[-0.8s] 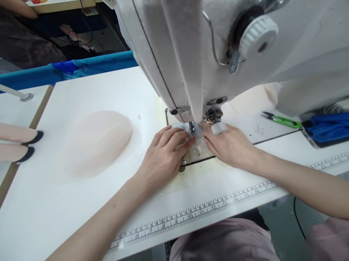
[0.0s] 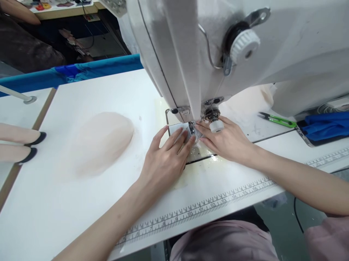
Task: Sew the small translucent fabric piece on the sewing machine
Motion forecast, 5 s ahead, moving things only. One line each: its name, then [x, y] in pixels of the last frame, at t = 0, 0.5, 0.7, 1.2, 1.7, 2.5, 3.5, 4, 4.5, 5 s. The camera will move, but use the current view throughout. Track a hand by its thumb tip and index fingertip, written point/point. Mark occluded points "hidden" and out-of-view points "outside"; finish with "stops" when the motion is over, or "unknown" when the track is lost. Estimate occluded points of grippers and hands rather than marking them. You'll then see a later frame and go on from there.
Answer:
small translucent fabric piece: [197, 146] [196, 148] [195, 148] [195, 147] [195, 147] [195, 145] [196, 147] [192, 173] [170, 204] [100, 206]
left hand: [186, 150]/[196, 139] [185, 151]/[196, 139] [186, 154]/[196, 142] [185, 154]/[199, 141] [185, 150]/[198, 138] [183, 143]/[192, 131] [184, 143]/[188, 131] [169, 149]/[167, 159] outside [64, 189]/[75, 198]
right hand: [201, 137]/[199, 130] [207, 138]/[197, 139] [209, 142]/[198, 144] [211, 140]/[198, 144] [210, 140]/[198, 143] [207, 136]/[197, 136] [214, 131]/[203, 132] [206, 166]/[204, 157] [171, 163]/[171, 179] [116, 182]/[104, 185]

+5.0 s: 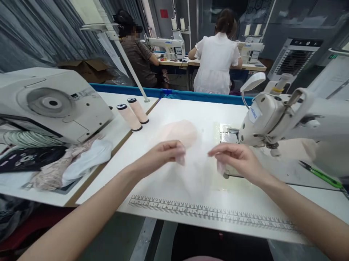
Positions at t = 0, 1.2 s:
small translucent fabric piece: [199, 165] [188, 144]
left hand: [187, 149]/[183, 157] [187, 148]/[197, 136]
right hand: [216, 155]/[208, 155] [241, 176]/[226, 162]

